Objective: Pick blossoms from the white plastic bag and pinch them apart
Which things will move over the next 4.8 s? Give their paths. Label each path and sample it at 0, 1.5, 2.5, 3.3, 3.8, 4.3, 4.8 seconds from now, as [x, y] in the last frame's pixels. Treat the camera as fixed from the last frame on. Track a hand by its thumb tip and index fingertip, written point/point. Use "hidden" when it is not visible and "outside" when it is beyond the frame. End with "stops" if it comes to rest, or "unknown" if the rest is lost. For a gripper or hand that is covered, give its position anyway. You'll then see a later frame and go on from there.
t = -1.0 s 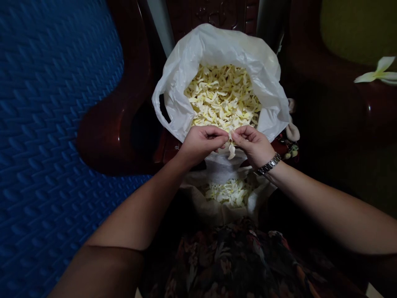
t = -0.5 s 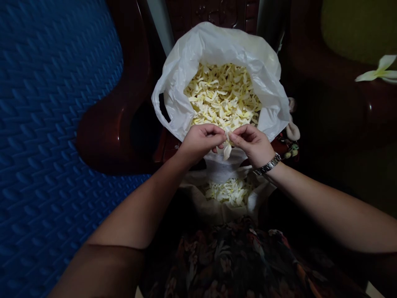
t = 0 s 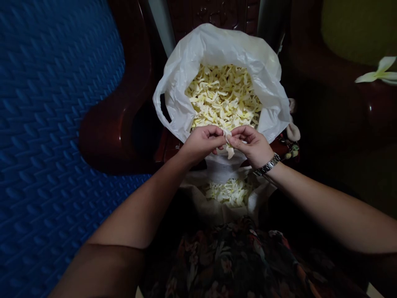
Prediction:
small white-yellow blossom piece: [229, 146] [243, 141] [231, 147] [232, 149] [237, 153] [241, 157] [245, 161]
left hand: [229, 141]/[224, 141] [226, 135]/[219, 142] [227, 145]/[228, 146] [229, 141]/[229, 145] [216, 158]/[215, 162] [232, 165]/[233, 164] [239, 166]/[233, 169]
right hand: [227, 140]/[231, 136] [240, 127]/[241, 126] [229, 138]/[232, 139] [227, 137]/[232, 140] [232, 174]/[230, 173] [241, 136]/[241, 139] [241, 145]/[243, 146]

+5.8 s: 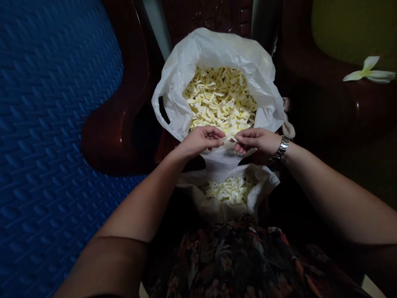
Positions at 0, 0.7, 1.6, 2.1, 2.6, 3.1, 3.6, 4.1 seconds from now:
small white-yellow blossom piece: [230, 140] [251, 121] [285, 115] [384, 54] [365, 72] [379, 81] stops
left hand: [225, 146]/[224, 138] [222, 141]/[221, 138] [220, 151]/[220, 144] [219, 149]/[219, 143] [218, 149]/[218, 144] [219, 147]/[218, 142] [220, 142]/[216, 137] [215, 141]/[215, 140]
right hand: [233, 140]/[236, 148] [253, 116]/[258, 122] [292, 110]/[291, 112] outside [379, 71]/[368, 71] outside [245, 120]/[245, 114] [242, 126]/[242, 123]

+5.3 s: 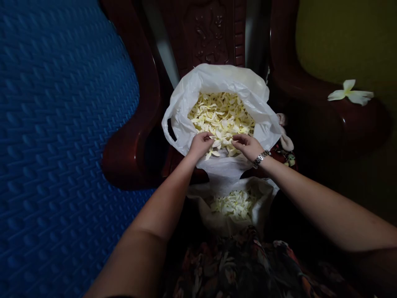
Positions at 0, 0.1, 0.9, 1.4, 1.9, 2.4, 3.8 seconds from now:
white-yellow plumeria blossom: hidden hidden [231, 135] [233, 139] [229, 143] [240, 140] [233, 145]
left hand: [213, 141]/[215, 138] [212, 140]/[214, 137] [228, 143]/[228, 143] [230, 143]/[230, 146] [218, 139]/[215, 144] [218, 139]/[216, 143] [227, 140]/[219, 132]
right hand: [230, 142]/[231, 139] [229, 143]/[230, 139] [234, 128]/[229, 133] [234, 127]/[229, 132] [235, 125]/[232, 132] [245, 126]/[239, 132] [226, 140]/[226, 140]

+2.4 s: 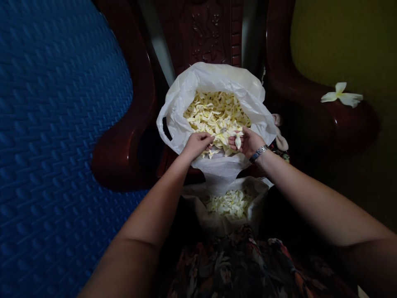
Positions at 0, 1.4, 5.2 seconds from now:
white-yellow plumeria blossom: [237, 140] [230, 145] [225, 148]
left hand: [215, 138]/[213, 143] [224, 140]/[216, 131] unknown
right hand: [242, 126]/[236, 132] [223, 139]/[223, 140] [227, 137]/[222, 136]

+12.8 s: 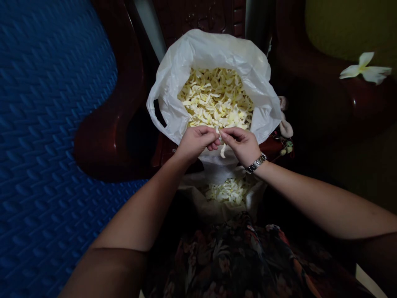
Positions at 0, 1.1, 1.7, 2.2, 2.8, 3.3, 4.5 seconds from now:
white-yellow plumeria blossom: [221, 142] [221, 142] [221, 143] [222, 144] [215, 142] [208, 140] [228, 144]
left hand: [219, 136]/[219, 140] [217, 137]/[219, 140] [216, 137]/[218, 140] [218, 136]/[217, 140] [211, 133]/[209, 136] [208, 131]/[205, 133] [225, 140]/[227, 140]
right hand: [220, 134]/[218, 135] [219, 134]/[217, 135] [219, 135]/[216, 136] [219, 136]/[217, 135] [233, 120]/[234, 129] [225, 138]/[223, 137] [226, 134]/[226, 134]

